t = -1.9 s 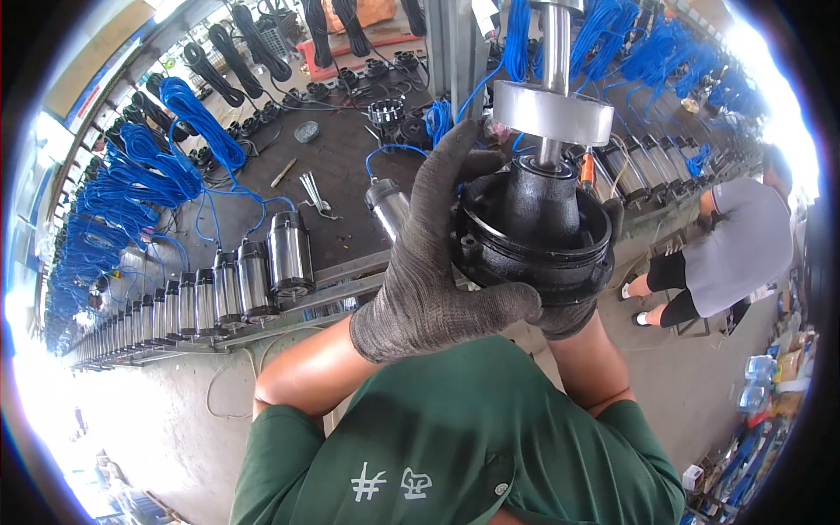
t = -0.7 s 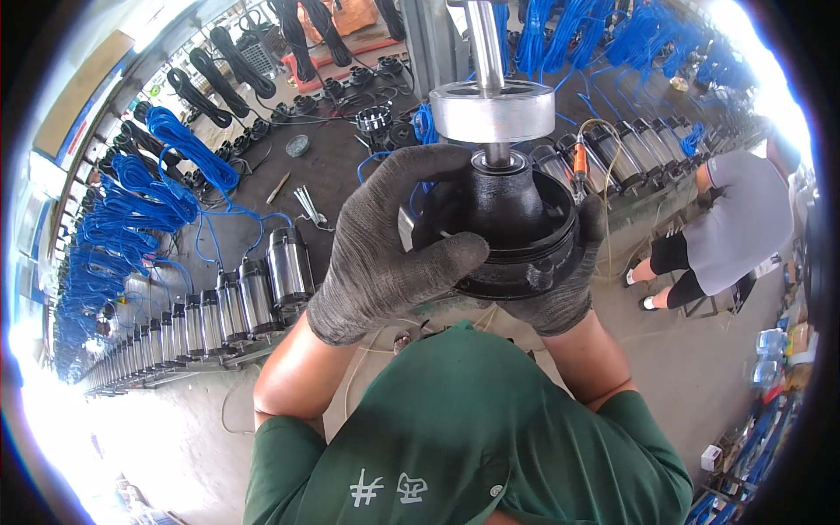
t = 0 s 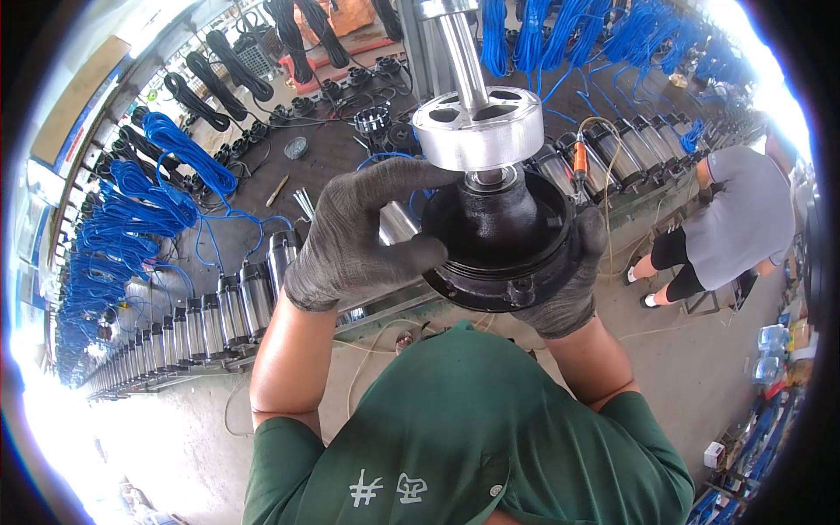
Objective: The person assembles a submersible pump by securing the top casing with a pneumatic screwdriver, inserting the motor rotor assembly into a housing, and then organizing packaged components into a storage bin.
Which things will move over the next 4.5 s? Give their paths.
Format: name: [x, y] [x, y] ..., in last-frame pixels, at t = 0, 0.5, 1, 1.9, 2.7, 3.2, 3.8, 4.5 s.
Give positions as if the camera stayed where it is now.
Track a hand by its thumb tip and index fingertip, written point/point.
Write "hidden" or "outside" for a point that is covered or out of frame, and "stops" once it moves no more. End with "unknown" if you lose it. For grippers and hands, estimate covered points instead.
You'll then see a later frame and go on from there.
motor rotor assembly with black end cover: [495, 203] [495, 203] [504, 209] [485, 276] [470, 294] [387, 290] [365, 279] [347, 277]
left hand: [437, 249]/[446, 179] [435, 244]/[443, 166] [451, 228]/[418, 108] [467, 344]/[404, 220] [461, 358]/[438, 343] [384, 322]/[354, 269] [357, 275]/[351, 265] [424, 323]/[420, 314]
right hand: [595, 199]/[495, 174] [590, 212]/[498, 178] [580, 273]/[508, 177] [471, 318]/[504, 218] [534, 308]/[538, 255] [524, 271]/[527, 260] [565, 439]/[566, 443] [494, 498]/[490, 501]

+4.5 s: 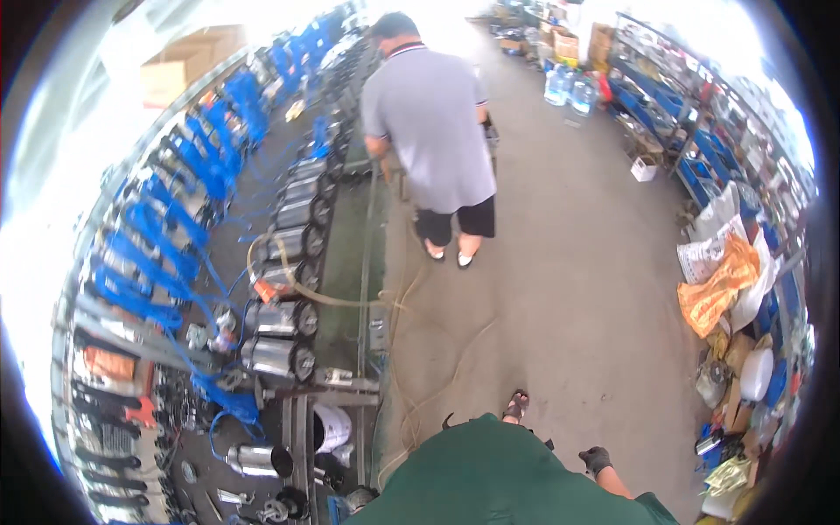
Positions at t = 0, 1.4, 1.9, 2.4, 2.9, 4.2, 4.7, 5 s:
left hand: [354, 472]/[346, 471] [527, 182]/[522, 189] [515, 155]/[513, 161] [502, 161]/[501, 159] [501, 145]/[501, 146] [500, 144]/[500, 149] [497, 138]/[499, 144] [501, 156]/[509, 164]
right hand: [578, 454]/[583, 456] [633, 250]/[635, 259] [602, 137]/[604, 136] [497, 61]/[492, 58] [448, 81]/[440, 79] stops

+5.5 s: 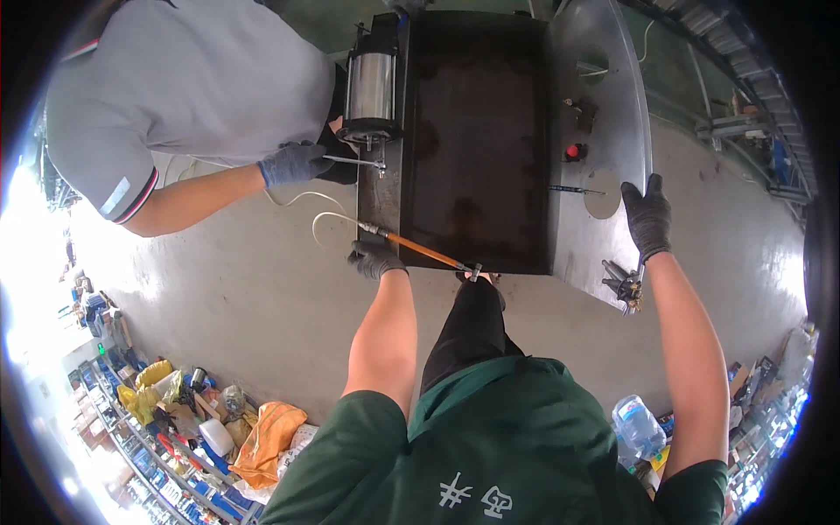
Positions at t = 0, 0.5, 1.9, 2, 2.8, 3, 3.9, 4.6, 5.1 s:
left hand: [353, 244]/[357, 251] [352, 245]/[356, 254] [349, 244]/[355, 255] [350, 244]/[354, 254] [351, 244]/[354, 254] [350, 242]/[355, 251] [347, 272]/[353, 271] [276, 382]/[281, 381] [232, 375]/[237, 374]
right hand: [627, 184]/[647, 180] [626, 186]/[645, 187] [627, 186]/[644, 190] [627, 186]/[644, 190] [627, 187]/[645, 190] [627, 186]/[645, 189] [229, 407]/[242, 387] [371, 231]/[374, 232] [172, 220]/[173, 218]

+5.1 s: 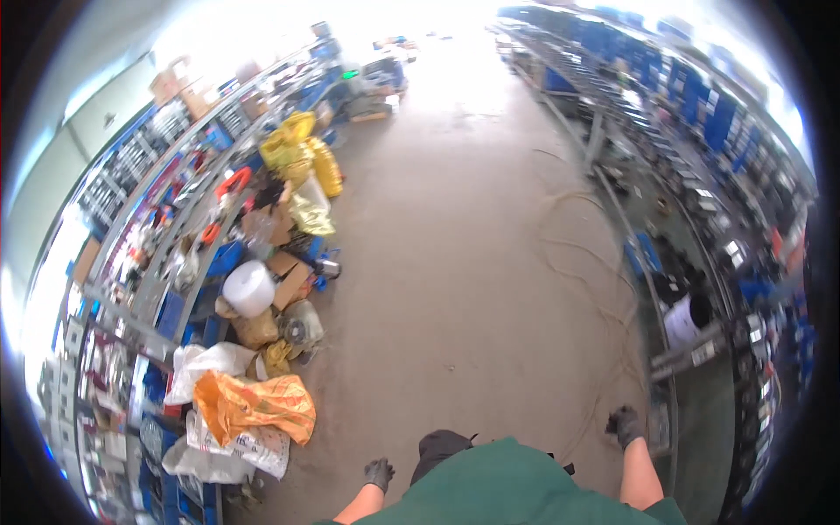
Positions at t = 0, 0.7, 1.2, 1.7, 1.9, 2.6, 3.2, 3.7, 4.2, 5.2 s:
left hand: [388, 457]/[387, 458] [373, 249]/[376, 253] [373, 278]/[373, 283] [376, 201]/[376, 205] [368, 142]/[368, 145] [362, 141]/[363, 144] [341, 80]/[339, 82] [318, 65]/[317, 68] [317, 60]/[318, 61] [315, 58]/[316, 59]
right hand: [613, 425]/[614, 424] [553, 319]/[558, 323] [512, 205]/[513, 209] [476, 150]/[476, 152] [475, 144]/[478, 148] [414, 90]/[417, 91] [380, 82]/[381, 84] [342, 68]/[340, 69] [325, 68]/[323, 64] [322, 68]/[321, 67]

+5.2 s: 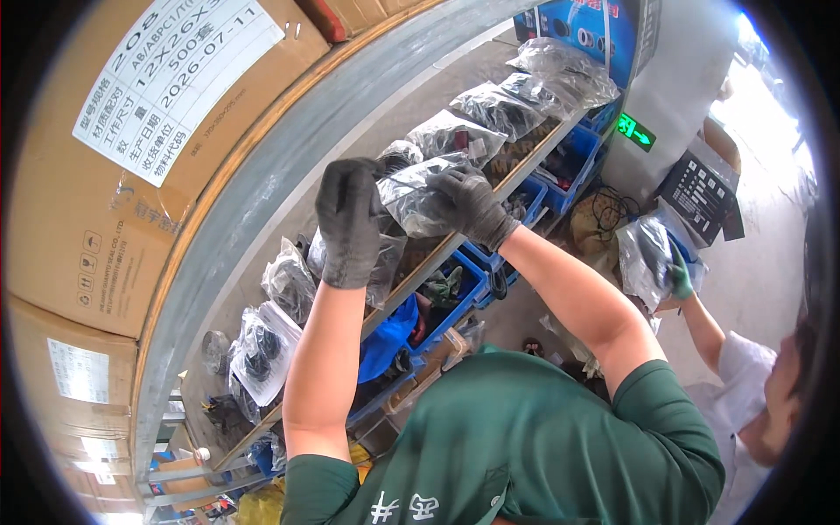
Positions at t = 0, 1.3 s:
left hand: [363, 169]/[372, 170] [386, 222]/[381, 224]

